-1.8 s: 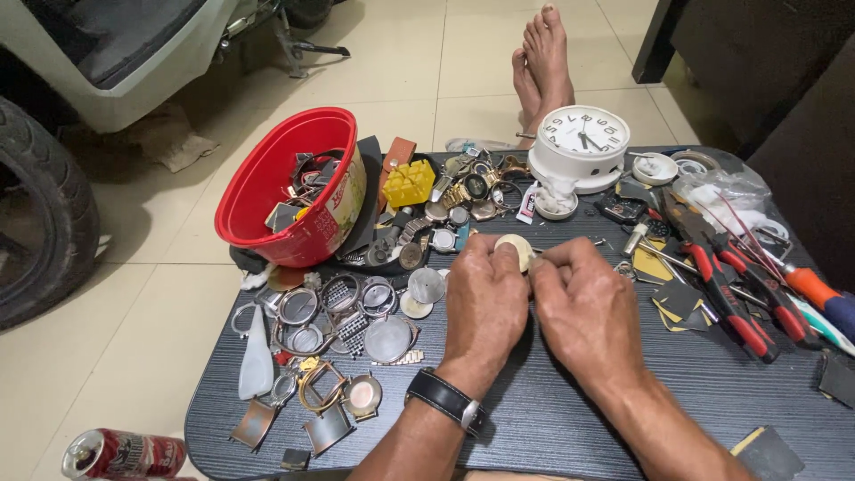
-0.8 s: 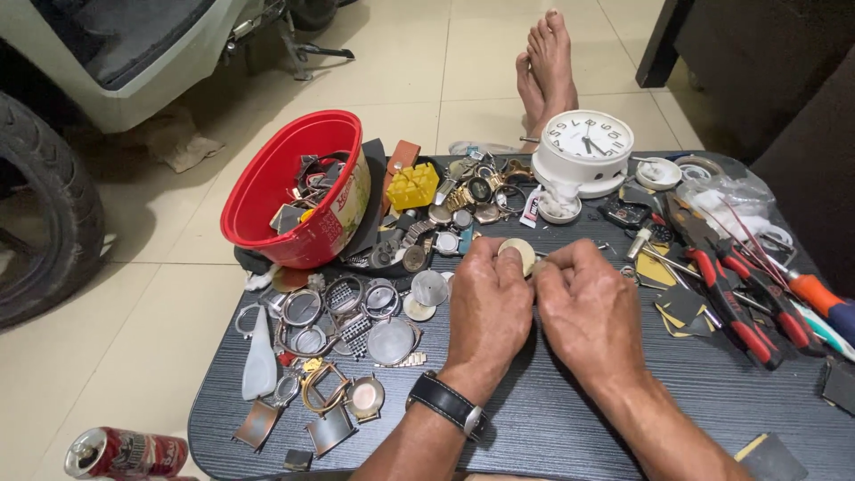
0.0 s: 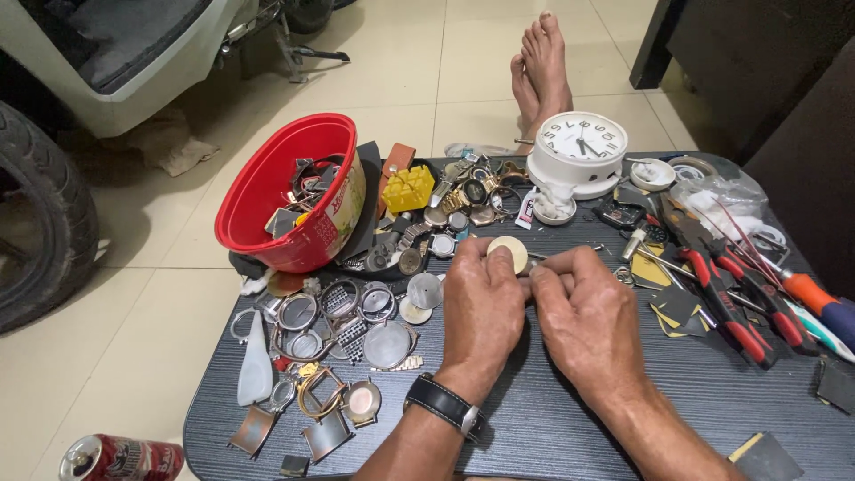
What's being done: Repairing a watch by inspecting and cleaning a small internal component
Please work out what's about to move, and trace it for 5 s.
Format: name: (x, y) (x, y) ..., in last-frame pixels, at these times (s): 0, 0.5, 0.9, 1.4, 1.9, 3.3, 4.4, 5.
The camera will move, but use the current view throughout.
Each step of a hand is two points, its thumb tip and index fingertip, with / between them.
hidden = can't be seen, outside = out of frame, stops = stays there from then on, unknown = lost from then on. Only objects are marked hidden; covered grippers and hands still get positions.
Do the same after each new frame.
left hand: (493, 251)/(497, 243) (509, 257)/(516, 254) (505, 259)/(516, 253) (497, 258)/(510, 251) (501, 260)/(514, 252) (501, 255)/(506, 249) (498, 245)/(504, 241) (501, 249)/(510, 247)

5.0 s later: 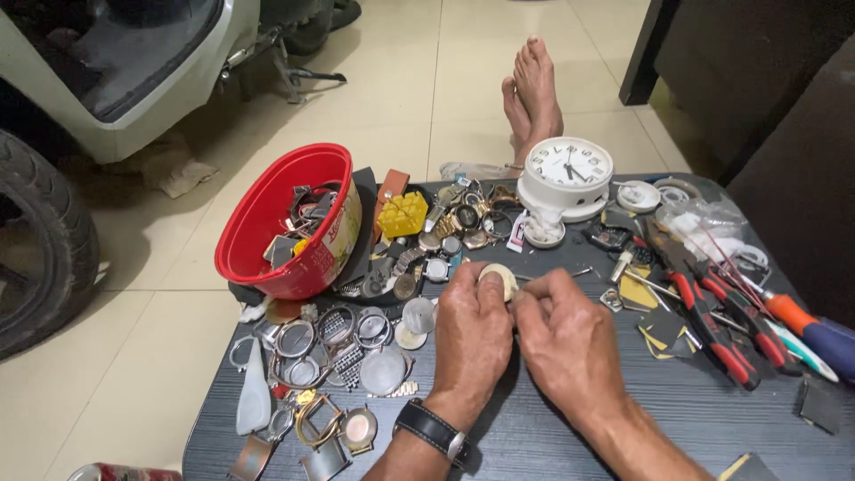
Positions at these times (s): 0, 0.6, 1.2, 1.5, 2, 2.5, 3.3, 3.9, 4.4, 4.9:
left hand: (491, 280)/(500, 278) (492, 283)/(500, 281) (493, 284)/(501, 284) (494, 284)/(502, 283) (493, 285)/(500, 282) (493, 285)/(504, 278) (488, 282)/(496, 280) (492, 281)/(503, 284) (503, 285)/(516, 284) (493, 285)/(499, 282)

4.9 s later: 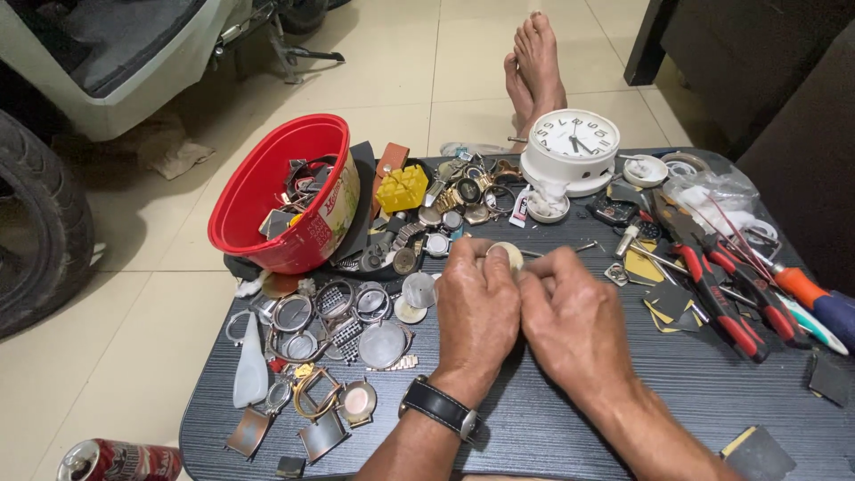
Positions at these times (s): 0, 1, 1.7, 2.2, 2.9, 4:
left hand: (496, 254)/(503, 251) (491, 250)/(488, 244) (490, 249)/(486, 246) (498, 250)/(507, 242) (497, 260)/(494, 244) (495, 256)/(500, 234)

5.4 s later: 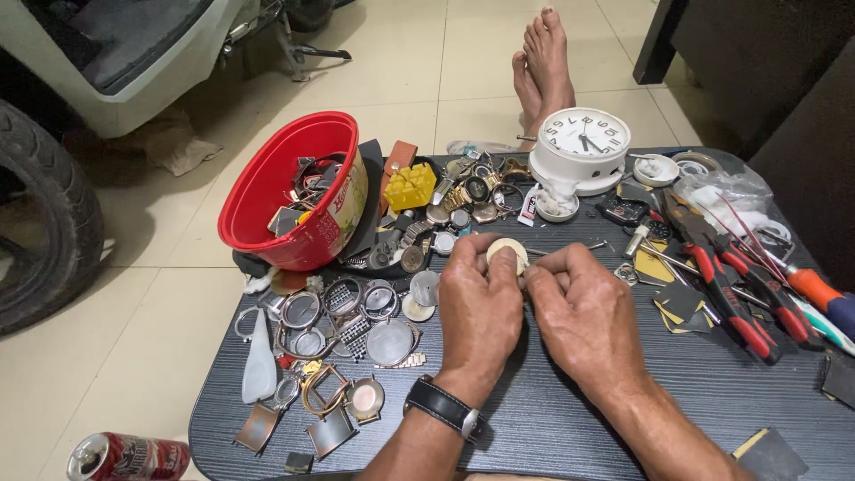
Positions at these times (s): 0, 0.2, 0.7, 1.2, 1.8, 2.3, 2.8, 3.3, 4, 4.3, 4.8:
right hand: (535, 278)/(538, 286) (533, 281)/(537, 288) (535, 278)/(535, 285) (532, 279)/(531, 280) (533, 280)/(529, 279) (531, 281)/(525, 278) (529, 279)/(525, 276) (536, 279)/(529, 277) (529, 276)/(524, 274) (537, 269)/(533, 270) (539, 272)/(534, 270)

